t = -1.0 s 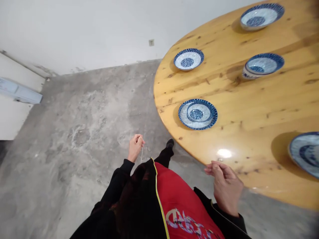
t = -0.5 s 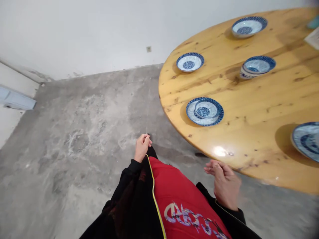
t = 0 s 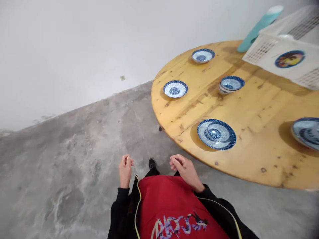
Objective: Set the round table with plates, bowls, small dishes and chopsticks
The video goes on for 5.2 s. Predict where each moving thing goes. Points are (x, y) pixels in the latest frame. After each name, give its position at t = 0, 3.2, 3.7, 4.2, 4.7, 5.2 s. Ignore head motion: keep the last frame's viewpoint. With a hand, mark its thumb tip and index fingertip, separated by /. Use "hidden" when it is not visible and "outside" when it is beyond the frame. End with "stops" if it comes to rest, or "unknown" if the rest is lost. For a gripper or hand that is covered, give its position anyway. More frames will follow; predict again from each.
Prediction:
blue and white patterned bowl: (232, 84) (220, 74) (178, 92) stops
left hand: (130, 157)/(131, 157) (208, 62)/(215, 63) (172, 81)/(177, 84) (172, 80)/(176, 84) (174, 77)/(177, 80) (168, 76)/(171, 79)
right hand: (172, 158)/(171, 161) (215, 78)/(216, 79) (178, 91)/(179, 94) (177, 90)/(178, 94) stops

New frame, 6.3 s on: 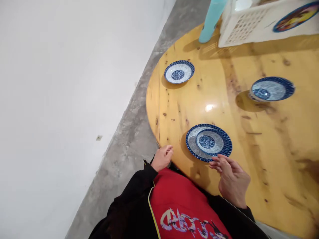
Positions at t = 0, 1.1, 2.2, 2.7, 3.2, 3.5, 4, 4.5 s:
blue and white patterned bowl: (271, 90) (271, 90) (271, 90) (273, 88) (248, 82) (200, 62) (179, 69) (178, 69)
left hand: (172, 151)/(174, 149) (135, 108)/(139, 109) (204, 80)/(206, 84) (258, 77)/(258, 81) unknown
right hand: (219, 158)/(218, 157) (148, 112)/(154, 117) unknown

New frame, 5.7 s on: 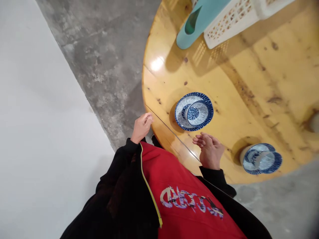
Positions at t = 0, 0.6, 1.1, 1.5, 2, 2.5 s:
left hand: (151, 118)/(154, 116) (146, 116)/(149, 115) (145, 114)/(147, 113) (156, 110)/(154, 110) (174, 134)/(168, 135) (196, 158)/(189, 152)
right hand: (203, 133)/(201, 135) (197, 123)/(197, 128) (198, 123)/(196, 127) (197, 137)/(188, 138) (210, 158)/(200, 155) (227, 188)/(215, 178)

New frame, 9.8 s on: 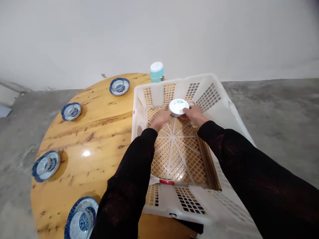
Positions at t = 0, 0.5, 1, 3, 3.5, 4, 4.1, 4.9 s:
stack of small white dishes: (178, 110) (174, 114) (122, 112) (108, 132) stops
small white dish: (178, 106) (174, 110) (126, 105) (114, 127) (112, 126) (106, 136) (107, 150) (127, 218)
right hand: (183, 112)/(182, 109) (178, 117)/(179, 114) (129, 115)/(125, 114) unknown

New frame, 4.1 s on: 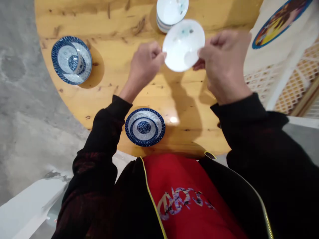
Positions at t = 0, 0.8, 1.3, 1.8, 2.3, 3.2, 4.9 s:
small white dish: (183, 45) (177, 131) (176, 134) stops
left hand: (163, 54)/(160, 64) (143, 122)/(144, 125) (137, 141)/(140, 141) (140, 155)/(141, 155) (129, 162)/(131, 161) (72, 155)/(77, 154) outside
right hand: (197, 53)/(198, 58) (185, 134)/(188, 133) (184, 138)/(186, 136) (190, 137)/(191, 137) (195, 156)/(193, 154) (71, 166)/(82, 161) (162, 34)/(162, 33)

